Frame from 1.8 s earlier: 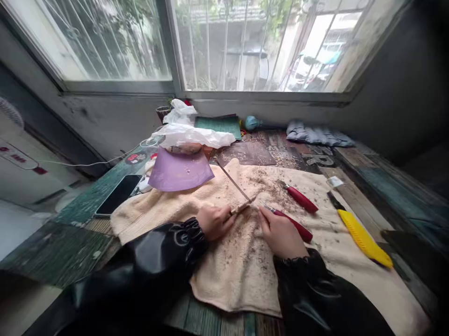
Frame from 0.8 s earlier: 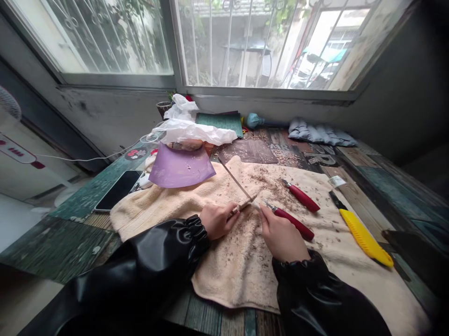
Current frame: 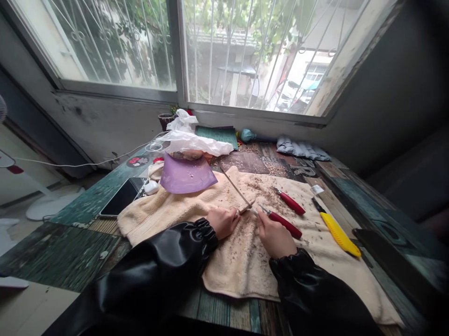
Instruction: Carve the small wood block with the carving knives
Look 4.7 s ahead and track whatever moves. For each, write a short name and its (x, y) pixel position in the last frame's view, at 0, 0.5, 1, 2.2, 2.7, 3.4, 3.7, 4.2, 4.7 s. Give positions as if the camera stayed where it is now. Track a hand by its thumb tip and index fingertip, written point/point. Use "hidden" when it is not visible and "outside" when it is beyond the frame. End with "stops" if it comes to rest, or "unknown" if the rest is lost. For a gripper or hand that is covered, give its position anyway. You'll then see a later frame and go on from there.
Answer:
long thin file with pale handle: (251, 207) (254, 210) (252, 203) (262, 218) (265, 220) (265, 222) (264, 218) (252, 207) (267, 225)
right hand: (259, 220)/(257, 213) (261, 223)/(261, 225) (258, 217)/(259, 213) (272, 232)/(274, 234) (274, 235)/(275, 237) (276, 237)/(277, 240) (277, 232)/(278, 236) (259, 218)/(261, 222) (277, 240)/(279, 245)

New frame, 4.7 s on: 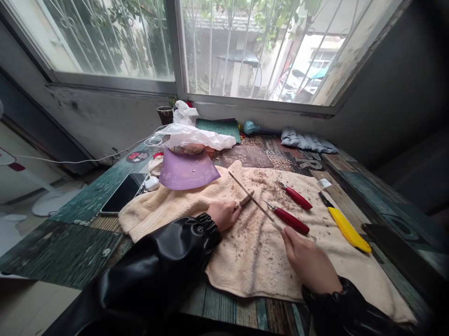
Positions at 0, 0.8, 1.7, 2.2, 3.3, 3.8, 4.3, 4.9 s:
long thin file with pale handle: (272, 220) (266, 214) (277, 226) (276, 219) (268, 219) (264, 212) (280, 229) (279, 231)
right hand: (283, 236)/(285, 241) (277, 230)/(279, 235) (292, 245)/(288, 245) (289, 236)/(286, 229) (281, 235)/(278, 235) (275, 226)/(274, 227) (291, 247)/(289, 244) (292, 249)/(289, 245)

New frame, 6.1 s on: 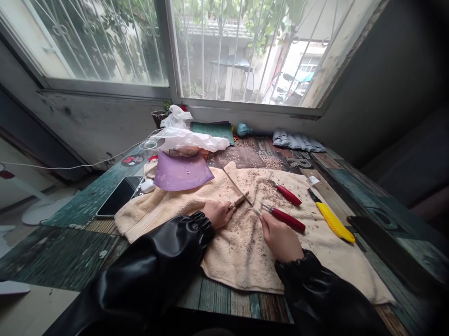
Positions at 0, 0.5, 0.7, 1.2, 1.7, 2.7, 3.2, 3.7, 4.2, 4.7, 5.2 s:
long thin file with pale handle: (254, 209) (255, 209) (256, 211) (265, 213) (270, 225) (262, 209) (266, 216) (264, 215) (264, 212) (256, 204) (256, 210)
right hand: (261, 219)/(261, 221) (264, 222)/(263, 224) (265, 224)/(264, 225) (277, 227)/(277, 226) (282, 241)/(278, 239) (275, 221)/(273, 222) (278, 227)/(275, 230) (276, 224)/(274, 231) (277, 223)/(274, 225) (264, 211)/(264, 215) (267, 221)/(267, 226)

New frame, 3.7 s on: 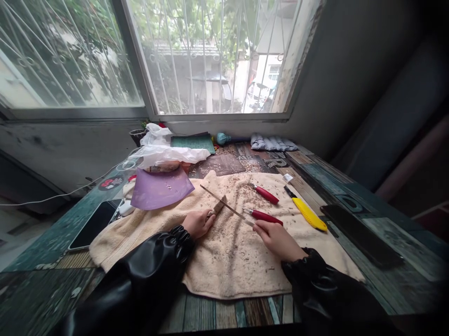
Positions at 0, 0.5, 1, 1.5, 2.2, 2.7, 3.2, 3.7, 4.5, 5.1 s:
small wood block: (217, 208) (218, 209) (219, 208) (219, 209) (222, 210) (218, 209) (217, 209) (222, 213) (221, 211) (225, 216)
long thin file with pale handle: (244, 219) (245, 216) (236, 210) (237, 215) (244, 220) (242, 219) (242, 215) (241, 218) (236, 214) (236, 215)
right hand: (255, 226)/(255, 233) (257, 225)/(256, 227) (244, 215)/(246, 219) (247, 224)/(249, 229) (253, 231)/(255, 237) (251, 230)/(253, 236) (252, 223)/(254, 229) (252, 228)/(254, 233) (244, 222)/(247, 228) (245, 225)/(246, 231)

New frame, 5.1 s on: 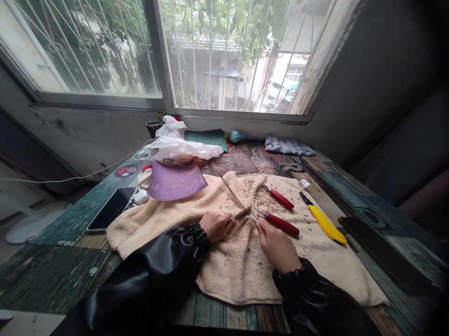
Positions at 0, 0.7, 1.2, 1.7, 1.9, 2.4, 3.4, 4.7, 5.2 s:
small wood block: (239, 216) (234, 210) (239, 216) (241, 217) (237, 214) (237, 216) (232, 210) (231, 208) (234, 204)
long thin file with pale handle: (250, 216) (254, 222) (250, 215) (254, 220) (247, 211) (251, 216) (242, 206) (242, 205) (240, 200)
left hand: (234, 220)/(228, 219) (231, 216)/(226, 215) (235, 223)/(231, 221) (237, 224)/(232, 223) (235, 221)/(230, 220) (235, 223)/(230, 223) (231, 216)/(226, 216) (230, 216)/(228, 210) (232, 215)/(231, 209)
right hand: (259, 227)/(259, 233) (263, 235)/(264, 240) (261, 228)/(262, 233) (264, 234)/(265, 239) (254, 222)/(256, 227) (261, 230)/(262, 236) (249, 213)/(251, 219) (251, 213)/(250, 218) (248, 212)/(245, 212)

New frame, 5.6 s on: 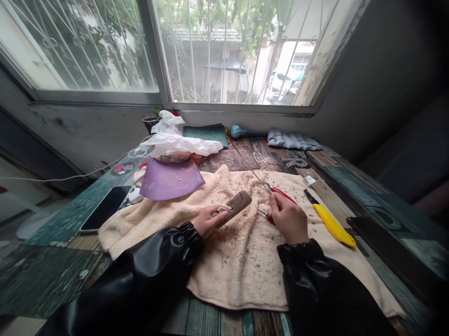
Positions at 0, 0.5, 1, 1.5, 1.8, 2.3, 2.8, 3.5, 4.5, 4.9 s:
small wood block: (234, 207) (227, 202) (226, 198) (220, 204) (218, 207) (219, 209) (222, 209) (223, 212) stops
long thin file with pale handle: (263, 184) (261, 196) stops
red-handled carving knife: (273, 220) (280, 217) (276, 196) (242, 200) (242, 207) (243, 204) (243, 205) (244, 206) (247, 202) (246, 206)
left hand: (228, 214)/(230, 213) (223, 205)/(224, 211) (225, 209)/(226, 203) (224, 210)/(221, 205) (220, 210)/(219, 213) (223, 211)/(223, 217) (224, 212)/(227, 219) (222, 212)/(226, 220) stops
right hand: (271, 199)/(269, 197) (272, 216)/(274, 216) (270, 204)/(271, 196) (242, 208)/(242, 199) (243, 215)/(243, 208) (244, 215)/(244, 210) (242, 217)/(244, 214) stops

